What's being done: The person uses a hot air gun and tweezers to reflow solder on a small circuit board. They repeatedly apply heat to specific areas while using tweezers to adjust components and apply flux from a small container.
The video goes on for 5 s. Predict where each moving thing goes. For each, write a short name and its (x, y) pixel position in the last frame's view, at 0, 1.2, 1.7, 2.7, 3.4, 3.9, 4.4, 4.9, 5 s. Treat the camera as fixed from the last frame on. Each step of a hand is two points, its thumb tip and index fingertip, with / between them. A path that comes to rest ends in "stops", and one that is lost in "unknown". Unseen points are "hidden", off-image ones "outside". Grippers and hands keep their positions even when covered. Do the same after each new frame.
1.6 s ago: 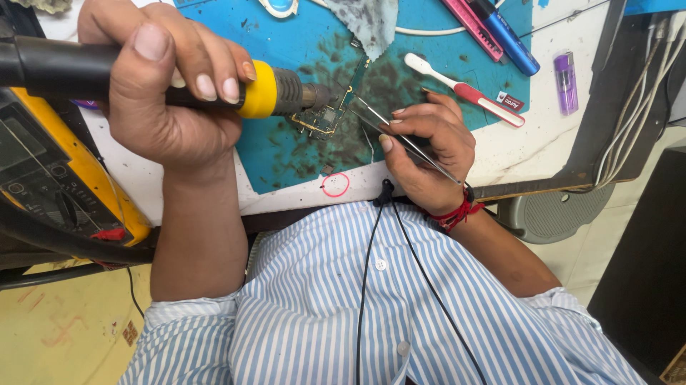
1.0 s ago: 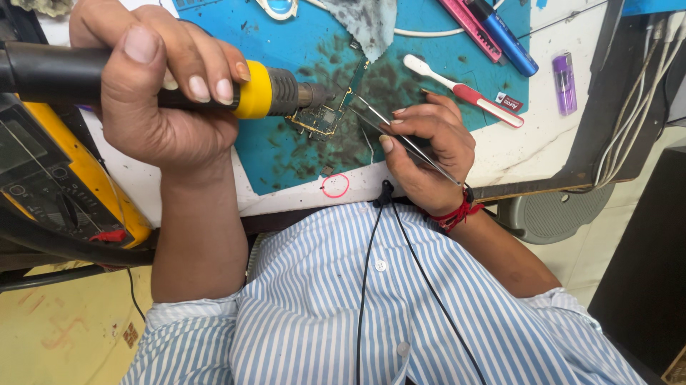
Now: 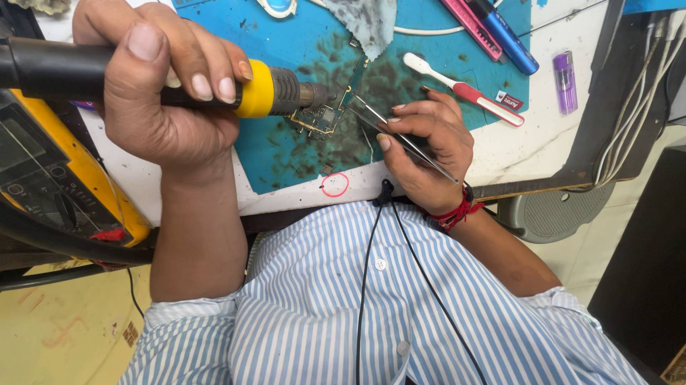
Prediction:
black hot air gun with yellow collar: (193, 83) outside outside outside hidden hidden hidden hidden hidden
metal tweezers: (406, 141) (408, 121) (407, 121) (409, 126) (398, 130) stops
small round flux tin: hidden (177, 47) (177, 47) (177, 47) (177, 47) (177, 47) (177, 47) (178, 52) (217, 70)
left hand: (139, 36)/(156, 62) outside outside (51, 244)/(7, 242) (293, 156)/(269, 137) (320, 129)/(293, 95) (301, 128)/(269, 99) (234, 75)/(138, 37) (261, 93)/(176, 51)
right hand: (385, 138)/(395, 126) (390, 117)/(402, 107) (388, 116)/(399, 106) (386, 122)/(399, 109) (375, 129)/(381, 114) (376, 131)/(381, 118) (377, 131)/(384, 116) (379, 128)/(393, 111) (381, 131)/(394, 114)

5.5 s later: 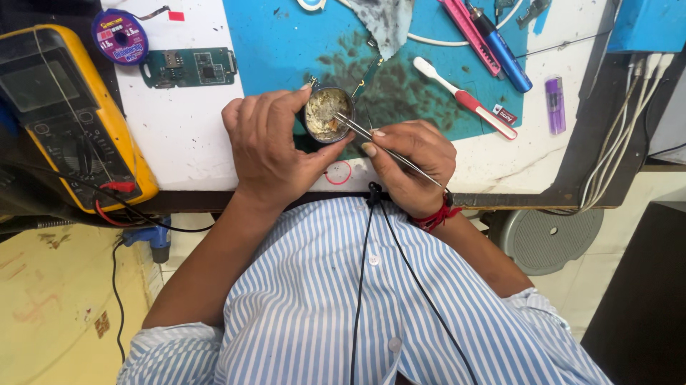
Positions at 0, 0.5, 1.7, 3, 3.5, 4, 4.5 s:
metal tweezers: (391, 152) (391, 146) (386, 142) (401, 140) stops
small round flux tin: (328, 114) (328, 116) (329, 117) (254, 37) stops
left hand: (349, 137)/(304, 92) (351, 140)/(304, 95) (353, 140)/(305, 98) (337, 130)/(306, 92) stops
right hand: (367, 147)/(377, 136) (368, 143)/(375, 133) (366, 144)/(374, 130) (381, 137)/(389, 127) (382, 138)/(391, 126) stops

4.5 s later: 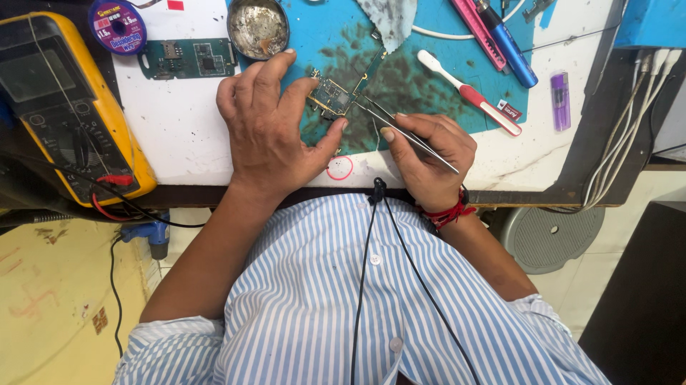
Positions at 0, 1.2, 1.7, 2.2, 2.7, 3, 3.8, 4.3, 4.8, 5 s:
black hot air gun with yellow collar: hidden outside outside (348, 117) (183, 166) (193, 189) (282, 93) (294, 88) (289, 89) (285, 89)
metal tweezers: (408, 136) (412, 137) (411, 156) (341, 117) (430, 128) (467, 133) (415, 131) stops
left hand: (341, 124)/(309, 88) (27, 178)/outside (1, 168)/outside (335, 252)/(319, 237) (139, 289)/(119, 193) (190, 192)/(178, 184) (293, 53)/(281, 71) (305, 56)/(292, 78) (299, 55)/(286, 77) (293, 56)/(282, 77)
right hand: (387, 132)/(399, 118) (398, 134)/(408, 118) (389, 167)/(389, 165) (323, 137)/(319, 124) (331, 199)/(338, 166) (469, 141)/(469, 96) (404, 128)/(408, 110) stops

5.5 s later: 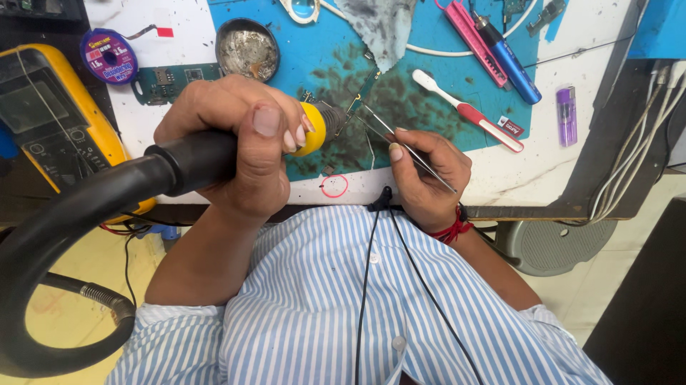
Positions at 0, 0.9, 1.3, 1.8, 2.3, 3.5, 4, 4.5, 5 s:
black hot air gun with yellow collar: (266, 139) (268, 138) (267, 139) (268, 140) (271, 140) (259, 148) (246, 157) (222, 181) (65, 279)
left hand: (263, 107)/(257, 128) (267, 105)/(261, 126) (268, 106)/(261, 126) (270, 106)/(264, 123) (272, 107)/(266, 124) (253, 121)/(245, 140) (239, 134)/(228, 153) (203, 178)/(197, 178) outside/(42, 324)

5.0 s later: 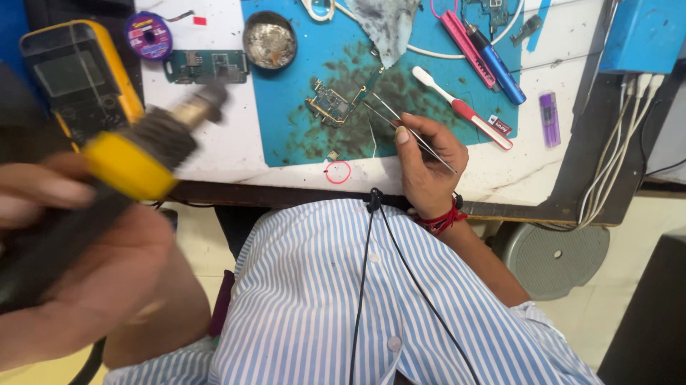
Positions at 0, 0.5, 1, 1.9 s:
black hot air gun with yellow collar: (91, 203) (40, 155) outside hidden
metal tweezers: (411, 135) (415, 128) (421, 129) (425, 130)
left hand: (15, 298)/(63, 243) outside outside/(61, 149) (343, 132)/(320, 83)

